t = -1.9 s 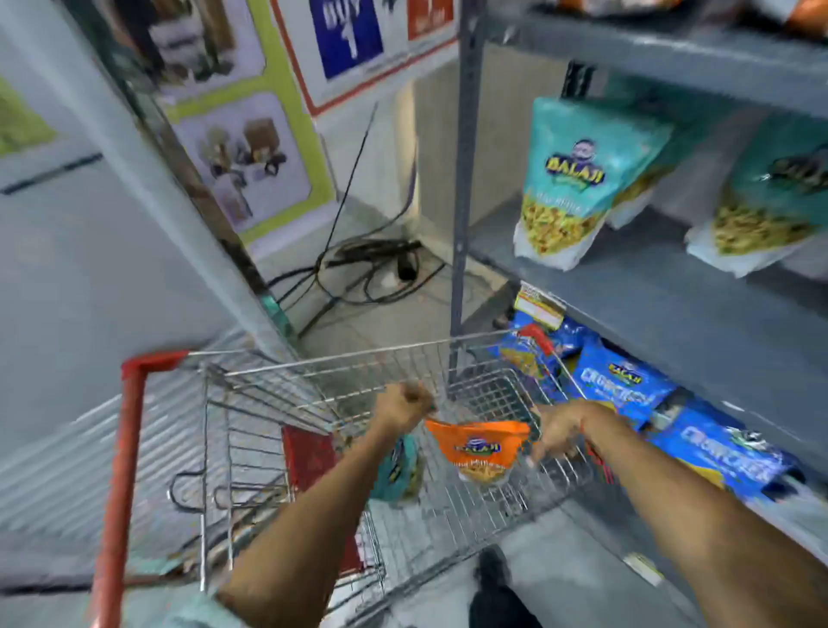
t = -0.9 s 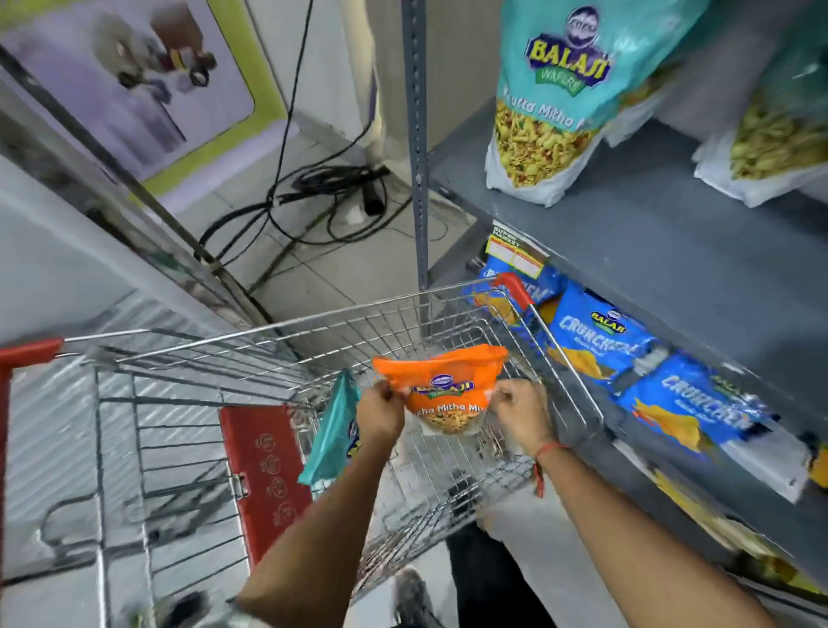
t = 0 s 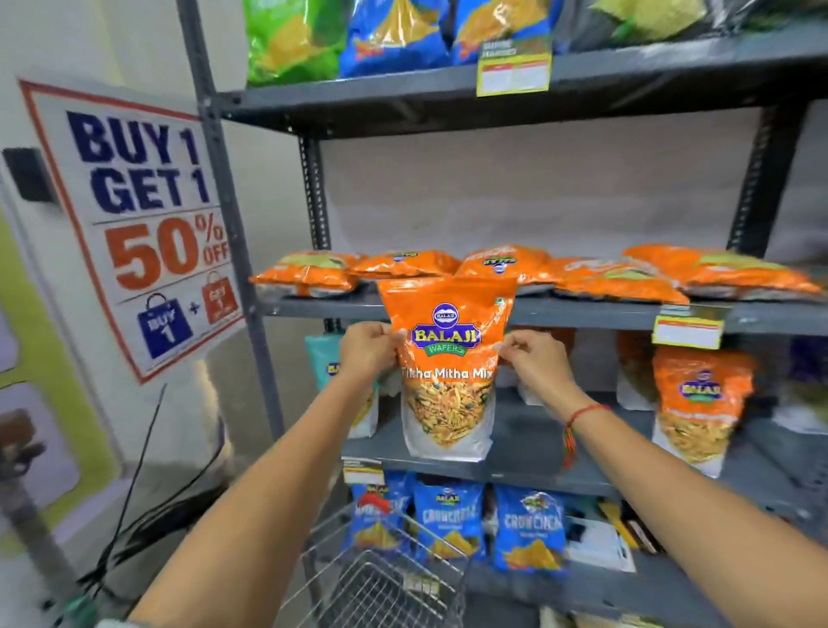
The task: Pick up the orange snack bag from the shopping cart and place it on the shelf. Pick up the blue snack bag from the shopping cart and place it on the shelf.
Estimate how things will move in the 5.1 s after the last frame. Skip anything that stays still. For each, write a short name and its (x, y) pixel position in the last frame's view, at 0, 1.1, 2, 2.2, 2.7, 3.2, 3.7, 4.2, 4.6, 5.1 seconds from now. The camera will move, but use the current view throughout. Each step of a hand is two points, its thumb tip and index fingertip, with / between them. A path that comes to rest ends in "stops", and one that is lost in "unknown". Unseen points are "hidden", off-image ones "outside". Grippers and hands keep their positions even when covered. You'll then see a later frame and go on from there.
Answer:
orange Balaji snack pouch: (446, 366) (555, 391) stops
teal Balaji snack pouch: outside outside outside outside outside outside (280, 583) (381, 382) (412, 361) (428, 392)
left hand: (404, 332)/(403, 346) (530, 373)/(526, 381) (331, 404)/(319, 403) (214, 510)/(202, 524) outside outside (224, 596)/(229, 615) (334, 350)/(334, 363) (369, 319)/(374, 331) (394, 364)/(395, 374)
right hand: (499, 345)/(502, 360) (588, 384)/(585, 391) (388, 380)/(389, 368) (295, 475)/(293, 460) outside outside (308, 554)/(316, 563) (416, 347)/(424, 359) (449, 328)/(455, 342) (456, 370)/(462, 382)

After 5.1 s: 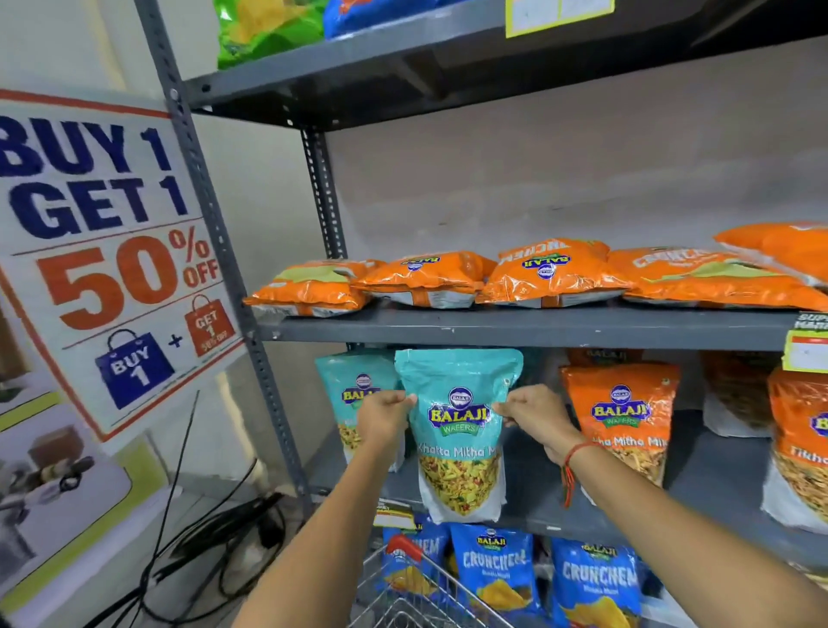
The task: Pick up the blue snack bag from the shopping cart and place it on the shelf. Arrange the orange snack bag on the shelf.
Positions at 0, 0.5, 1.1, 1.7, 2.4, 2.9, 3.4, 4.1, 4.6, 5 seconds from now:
teal Balaji snack pouch: (459, 431) (488, 415) (494, 422) (491, 417) stops
orange Balaji snack pouch: (802, 447) (802, 447) (802, 447) (802, 447) (802, 447) (802, 447) (802, 447) (802, 447) outside outside
left hand: (415, 398)/(415, 415) (453, 390)/(455, 392) (488, 463)/(465, 444) (481, 463)/(458, 444) (611, 501)/(597, 482) (616, 479)/(596, 464) (619, 464)/(598, 454) (794, 505)/(762, 483) (817, 518)/(779, 489) (815, 508)/(764, 484)
right hand: (494, 406)/(502, 422) (519, 400)/(524, 415) (499, 482)/(510, 451) (498, 478)/(515, 445) (651, 507)/(675, 489) (647, 500)/(655, 475) (665, 496)/(693, 476) outside outside outside

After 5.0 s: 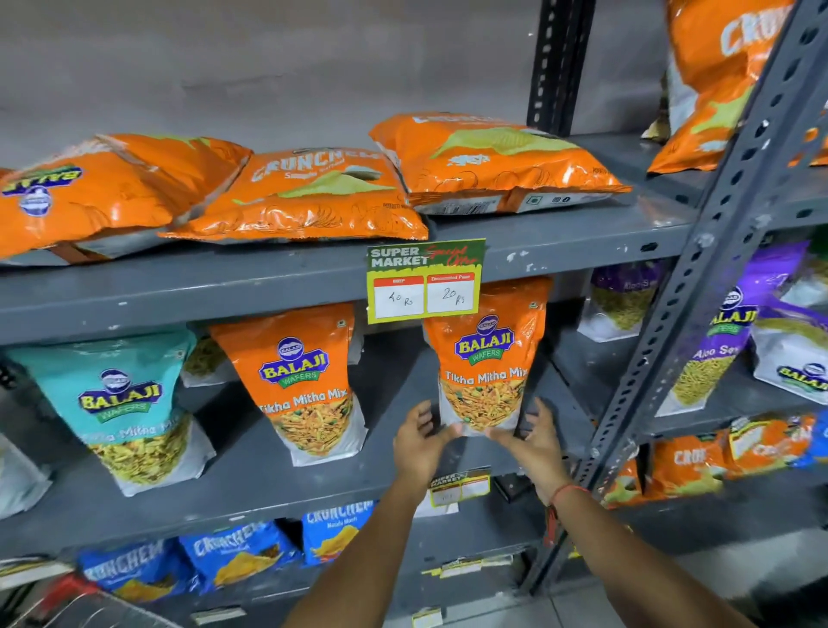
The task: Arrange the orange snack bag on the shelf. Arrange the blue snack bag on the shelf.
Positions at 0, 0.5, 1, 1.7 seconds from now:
orange Balaji snack pouch: (485, 359) (470, 383) hidden hidden
teal Balaji snack pouch: (18, 477) (18, 477) (18, 477) outside
left hand: (462, 426)/(436, 406) (261, 457)/(239, 434) outside outside
right hand: (485, 433)/(529, 401) (304, 452)/(334, 421) outside/(15, 538) outside/(24, 475)

